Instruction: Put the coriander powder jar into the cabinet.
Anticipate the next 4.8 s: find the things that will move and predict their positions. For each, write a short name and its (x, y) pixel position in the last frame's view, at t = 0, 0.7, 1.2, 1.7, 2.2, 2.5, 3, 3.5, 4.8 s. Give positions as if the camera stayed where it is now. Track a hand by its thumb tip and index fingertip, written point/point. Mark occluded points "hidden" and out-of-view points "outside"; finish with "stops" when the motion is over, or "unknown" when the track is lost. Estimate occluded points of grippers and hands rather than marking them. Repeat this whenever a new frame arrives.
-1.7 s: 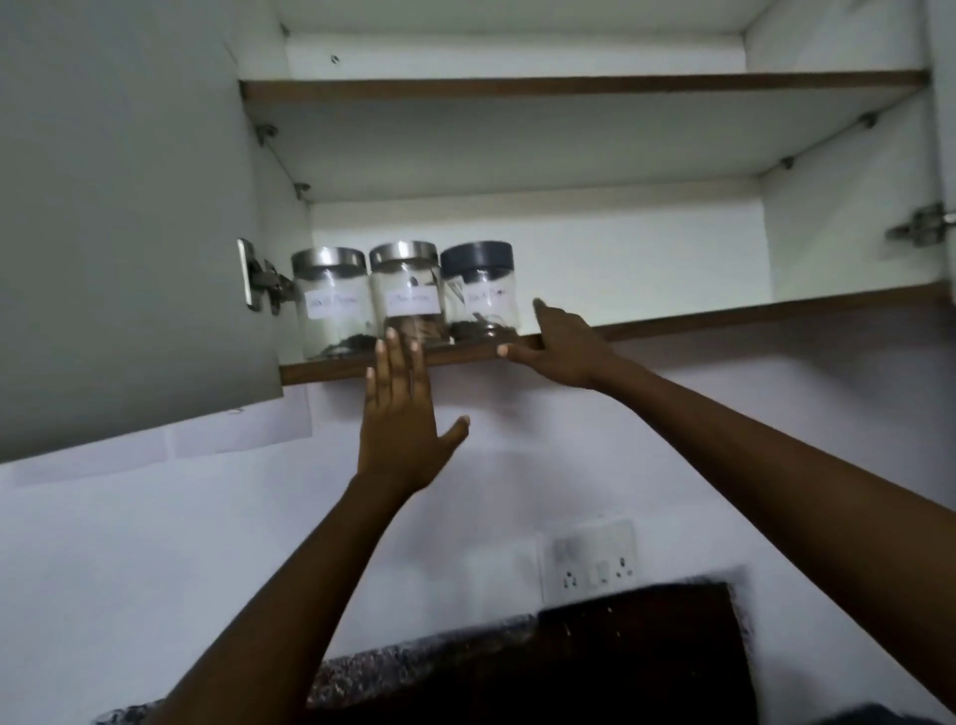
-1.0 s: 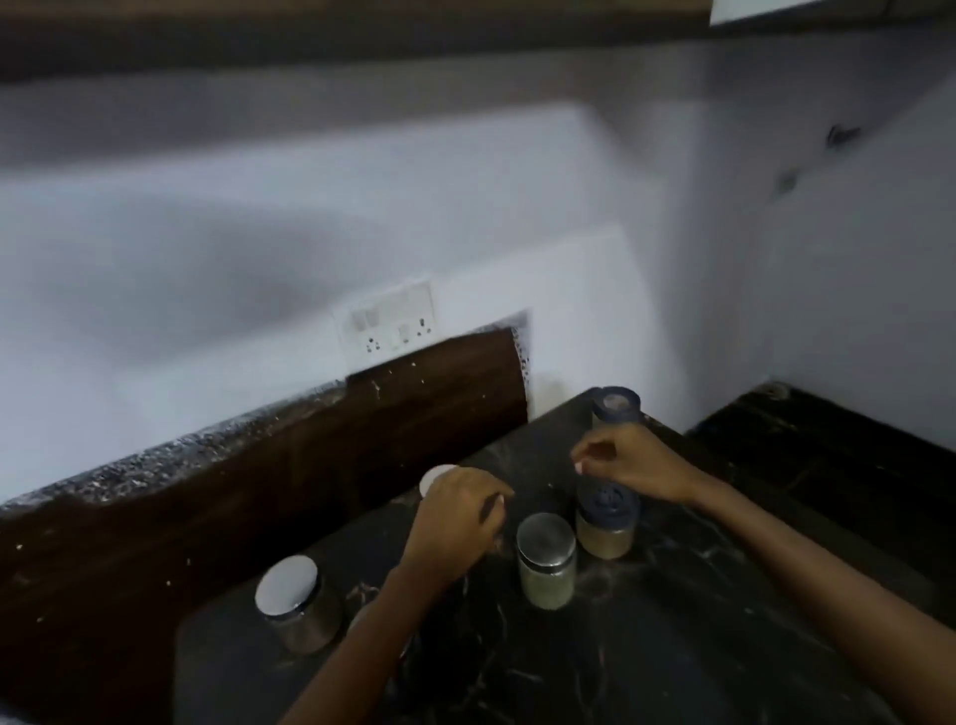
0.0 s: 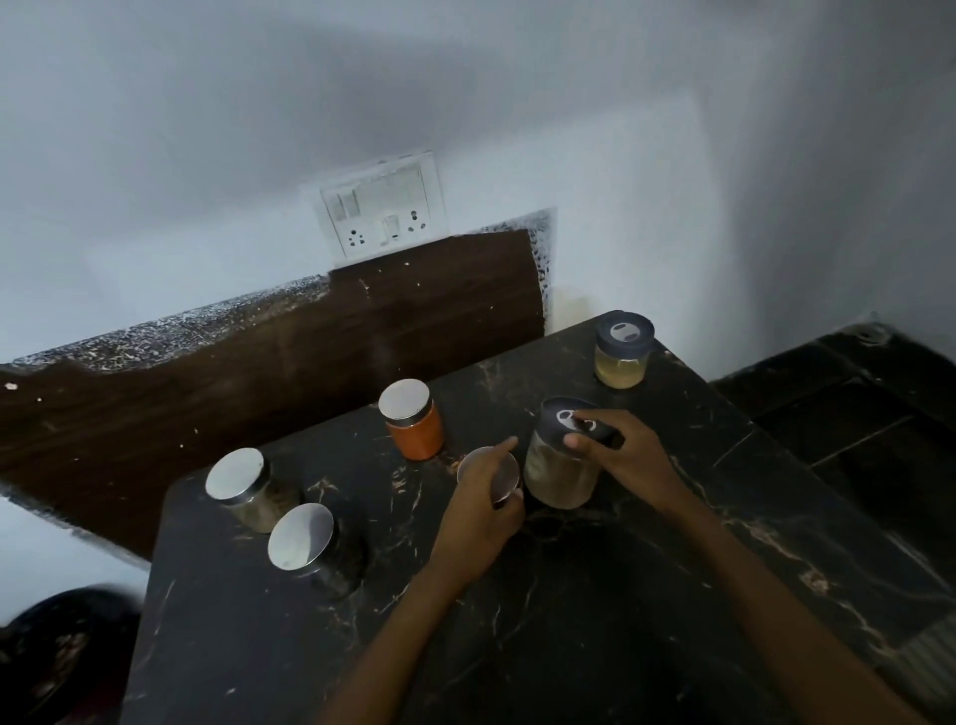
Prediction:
coriander powder jar with dark lid: (565, 454) (583, 491) (579, 482) (561, 479) (560, 488) (554, 499) (556, 497) (560, 495) (124, 123)
left hand: (521, 493)/(515, 434) (595, 555)/(535, 473) (579, 560)/(541, 488) (568, 557)/(548, 488) (561, 561)/(567, 494) (567, 533)/(539, 490) (587, 577)/(526, 478) (530, 577)/(571, 497) (241, 233)/(370, 241)
right hand: (566, 441)/(571, 414) (606, 399)/(583, 414) (613, 427)/(601, 394) (606, 423)/(592, 397) (608, 429)/(579, 401) (574, 438)/(561, 414) (591, 440)/(575, 412) (588, 429)/(564, 415) (320, 122)/(366, 68)

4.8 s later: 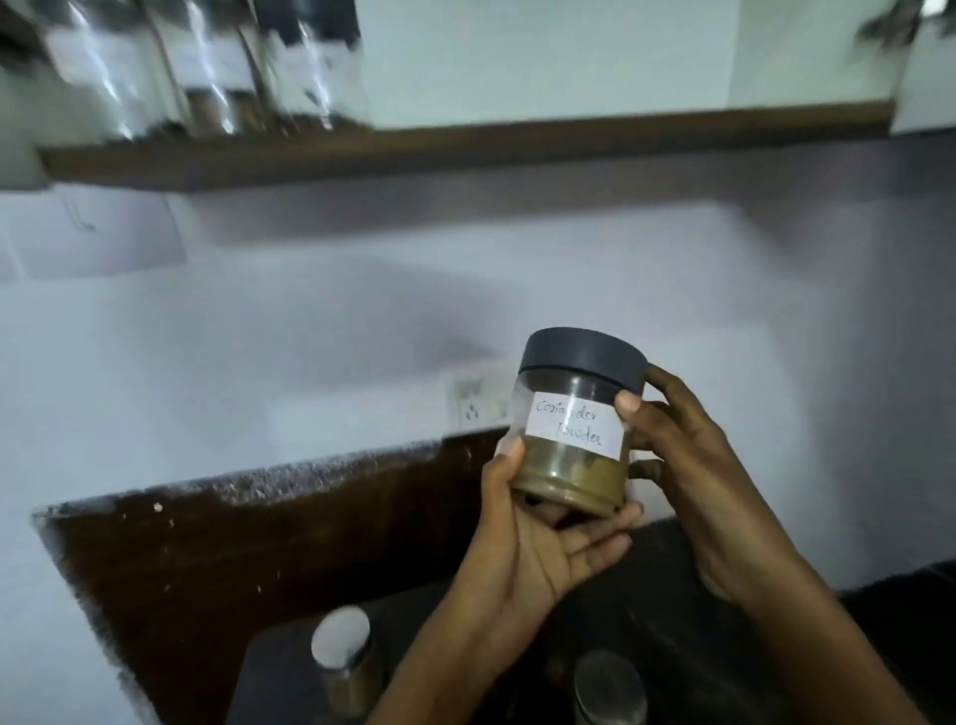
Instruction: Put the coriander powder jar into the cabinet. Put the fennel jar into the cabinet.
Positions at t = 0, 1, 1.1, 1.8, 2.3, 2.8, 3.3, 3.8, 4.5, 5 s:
coriander powder jar with dark lid: (575, 422) outside outside (388, 42) (359, 81) stops
fennel jar with steel lid: (609, 695) (609, 695) (609, 695) (609, 695) (609, 695) (609, 695) (593, 703) (559, 696) (544, 702) (531, 671)
left hand: (527, 448)/(589, 454) (345, 167)/(303, 71) (345, 204)/(307, 111) (350, 224)/(304, 115) (388, 338)/(394, 308) (511, 655)/(523, 639) outside/(545, 704) (526, 710)/(503, 641) outside/(519, 684) (506, 711)/(525, 681)
right hand: (613, 397)/(618, 354) (420, 29)/outside (412, 46)/outside (401, 82)/(461, 19) (482, 214)/(491, 167) (589, 613)/(580, 592) (581, 719)/(603, 646) (564, 635)/(563, 600) (566, 589)/(544, 604) (583, 588)/(542, 571)

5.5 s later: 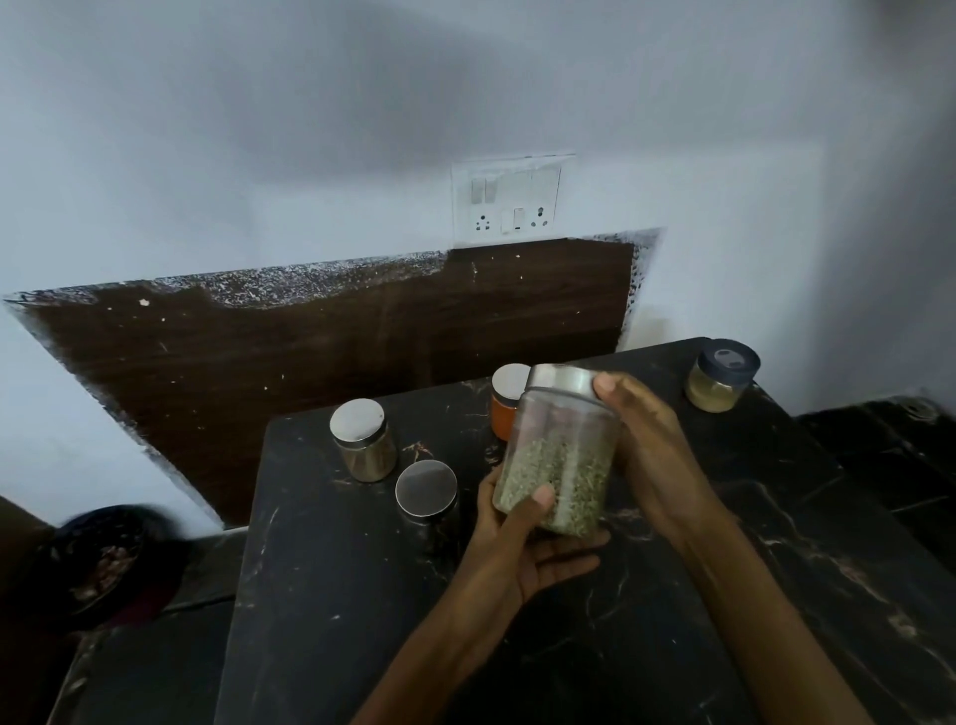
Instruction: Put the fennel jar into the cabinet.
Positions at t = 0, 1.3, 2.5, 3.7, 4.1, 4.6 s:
fennel jar with steel lid: (559, 448) (551, 449) (630, 103) outside outside outside
left hand: (555, 498)/(539, 452) (489, 462)/(589, 482) (516, 185)/(649, 234) outside outside outside
right hand: (594, 382)/(568, 381) (591, 393)/(552, 383) (686, 21)/(609, 76) outside outside outside

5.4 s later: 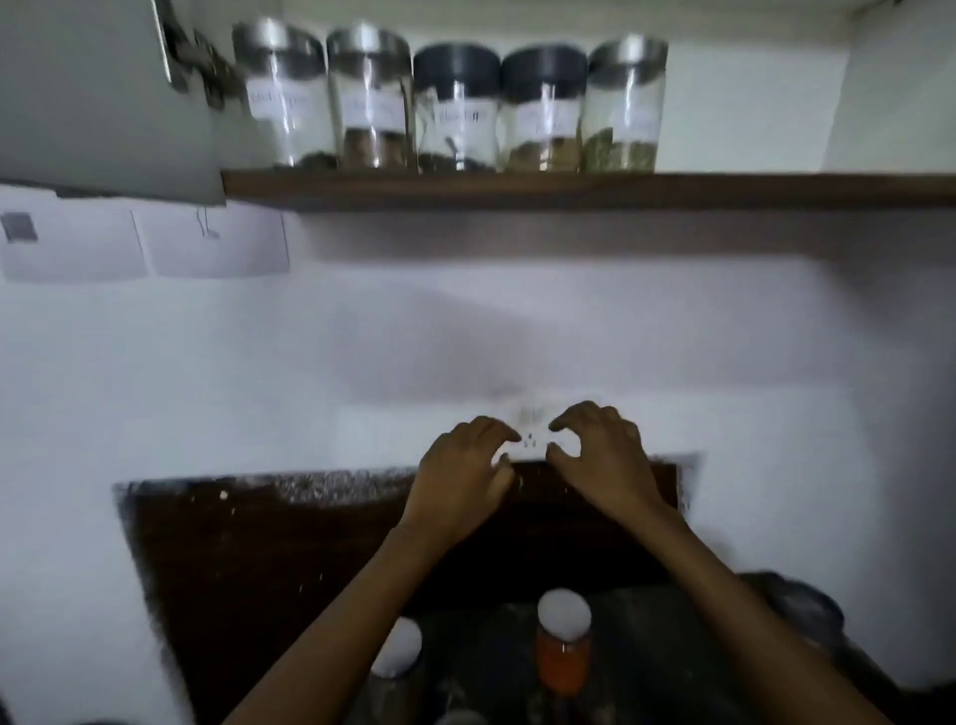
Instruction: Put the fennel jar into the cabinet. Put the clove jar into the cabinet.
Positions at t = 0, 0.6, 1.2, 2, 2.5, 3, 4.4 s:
clove jar with steel lid: (462, 718) outside outside outside outside outside outside
left hand: (507, 452)/(518, 436) outside/(451, 695) outside/(445, 695) (460, 714)/(469, 702) (447, 700)/(514, 717) (429, 698)/(511, 701) (443, 669)/(522, 674)
right hand: (549, 442)/(550, 424) outside/(490, 721) outside/(529, 723) outside outside outside outside

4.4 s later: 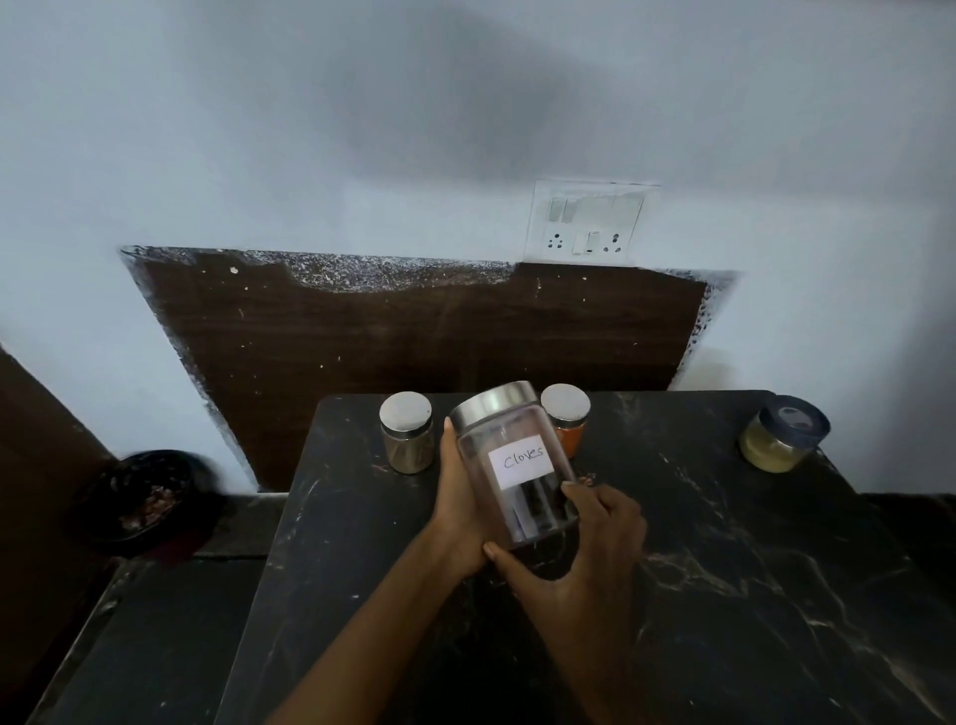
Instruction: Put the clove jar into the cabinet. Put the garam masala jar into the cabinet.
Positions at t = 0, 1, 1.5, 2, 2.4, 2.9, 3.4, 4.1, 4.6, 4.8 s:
clove jar with steel lid: (515, 463) (551, 351) outside hidden outside outside outside hidden hidden hidden
left hand: (452, 420)/(525, 432) (477, 307)/(561, 325) outside outside outside outside outside (788, 278)/(768, 285) (740, 400)/(743, 403) (726, 415)/(730, 416)
right hand: (471, 576)/(547, 477) (509, 436)/(587, 366) (588, 80)/outside outside outside outside outside (839, 314)/(826, 314) (761, 427)/(793, 399) (768, 430)/(788, 410)

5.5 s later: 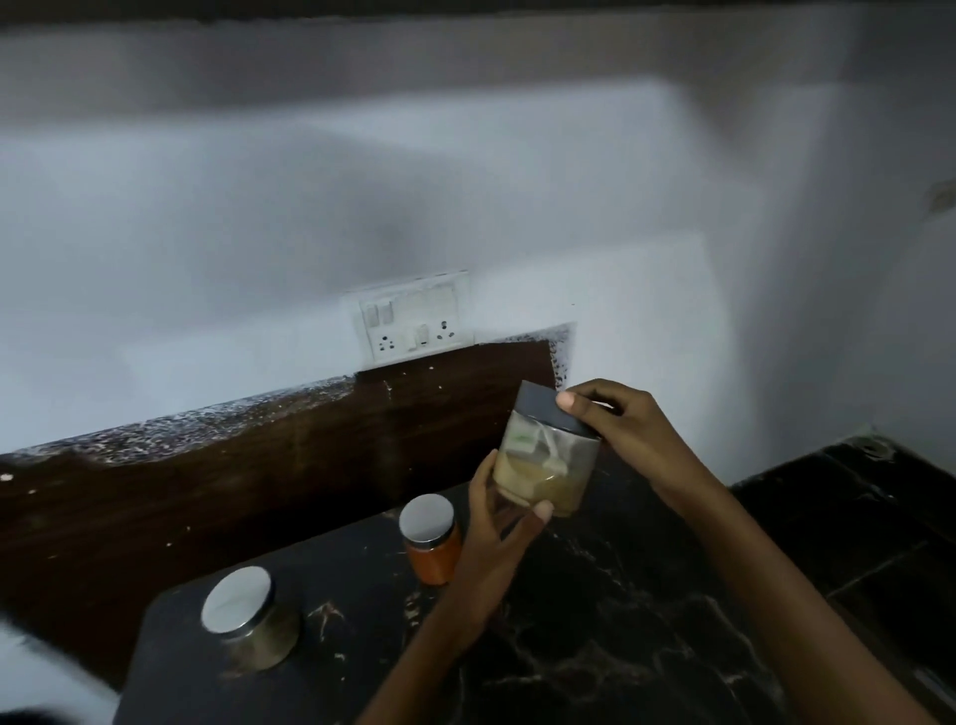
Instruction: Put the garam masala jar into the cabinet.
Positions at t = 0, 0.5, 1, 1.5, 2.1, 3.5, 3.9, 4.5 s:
garam masala jar with dark lid: (548, 448) (406, 468) (327, 482) (312, 475) (321, 490) (313, 482) (322, 469) outside
left hand: (562, 508)/(503, 448) (401, 531)/(389, 471) (304, 548)/(345, 472) (280, 505)/(381, 494) (321, 507)/(382, 480) (290, 466)/(431, 528) (296, 461)/(439, 506) outside/(501, 53)
right hand: (559, 396)/(554, 404) (466, 383)/(447, 389) (407, 396)/(390, 392) (392, 375)/(365, 383) (336, 390)/(356, 392) (330, 364)/(322, 368) (332, 350)/(324, 359) outside

